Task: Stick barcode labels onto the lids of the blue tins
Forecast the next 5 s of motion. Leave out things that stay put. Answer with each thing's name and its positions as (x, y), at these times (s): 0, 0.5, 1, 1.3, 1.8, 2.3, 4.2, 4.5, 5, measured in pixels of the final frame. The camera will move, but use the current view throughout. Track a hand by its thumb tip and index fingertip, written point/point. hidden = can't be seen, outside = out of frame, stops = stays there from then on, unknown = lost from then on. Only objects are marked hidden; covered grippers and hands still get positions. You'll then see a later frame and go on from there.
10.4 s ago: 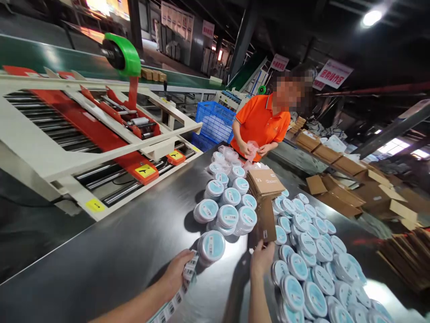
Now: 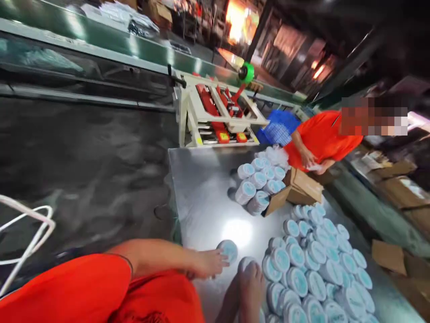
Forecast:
barcode label strip: hidden hidden hidden hidden (192, 260) hidden hidden hidden (217, 316)
round blue tin: (249, 267) (241, 271) (235, 274) (233, 272) (234, 279) stops
round blue tin: hidden outside outside outside outside (255, 322) (205, 265) (206, 261) (207, 259)
round blue tin: hidden hidden outside outside outside outside hidden (212, 299) (212, 294)

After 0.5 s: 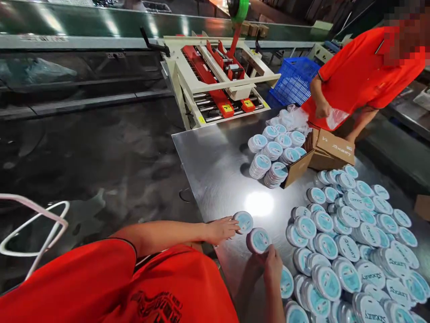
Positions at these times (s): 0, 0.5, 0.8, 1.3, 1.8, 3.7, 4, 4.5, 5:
barcode label strip: hidden hidden hidden (216, 231) hidden hidden hidden (245, 275) (249, 318)
round blue tin: (285, 283) (285, 283) (285, 283) (285, 283) (283, 274) (229, 234) (230, 231) stops
round blue tin: hidden (297, 322) (297, 322) (297, 322) (297, 322) hidden (240, 259) (240, 255) (240, 255)
round blue tin: hidden hidden hidden hidden hidden hidden hidden (306, 289) (299, 305)
left hand: (230, 238)/(231, 236) (234, 223)/(234, 225) (231, 233)/(233, 234) (236, 226)/(240, 228) (245, 248)/(243, 249) (220, 244)/(221, 247) (222, 238)/(221, 242) (241, 278)/(241, 282) outside

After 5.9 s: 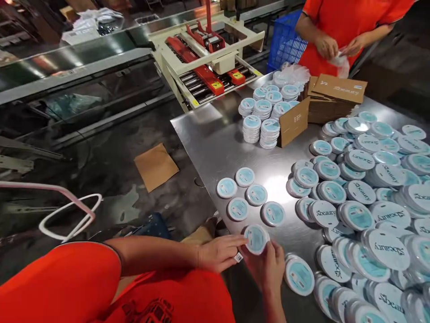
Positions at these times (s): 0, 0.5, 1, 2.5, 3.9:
barcode label strip: (238, 257) hidden hidden (262, 284) hidden
round blue tin: (299, 275) (293, 271) (290, 237) stops
round blue tin: hidden hidden hidden (275, 265) (264, 259)
left hand: (236, 263)/(236, 262) (237, 259)/(238, 259) (243, 279)/(241, 272) (269, 287)/(260, 283) (231, 195)/(229, 196)
right hand: (268, 242)/(267, 241) (285, 262)/(291, 256) (266, 238)/(264, 234) (270, 272)/(283, 256) (243, 175)/(247, 183)

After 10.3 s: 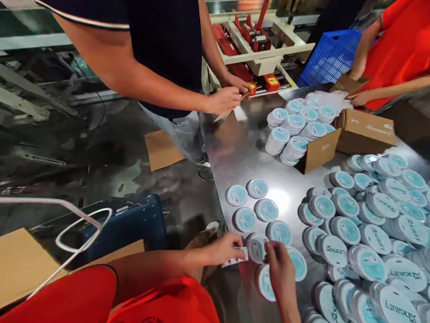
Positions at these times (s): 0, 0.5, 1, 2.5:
barcode label strip: (236, 257) (226, 239) (225, 236) hidden
left hand: (245, 259)/(240, 255) (257, 226)/(255, 226) (254, 223)/(257, 224) (235, 240)/(230, 240)
right hand: (266, 242)/(265, 249) (268, 211)/(270, 219) (267, 212)/(271, 218) (244, 220)/(247, 230)

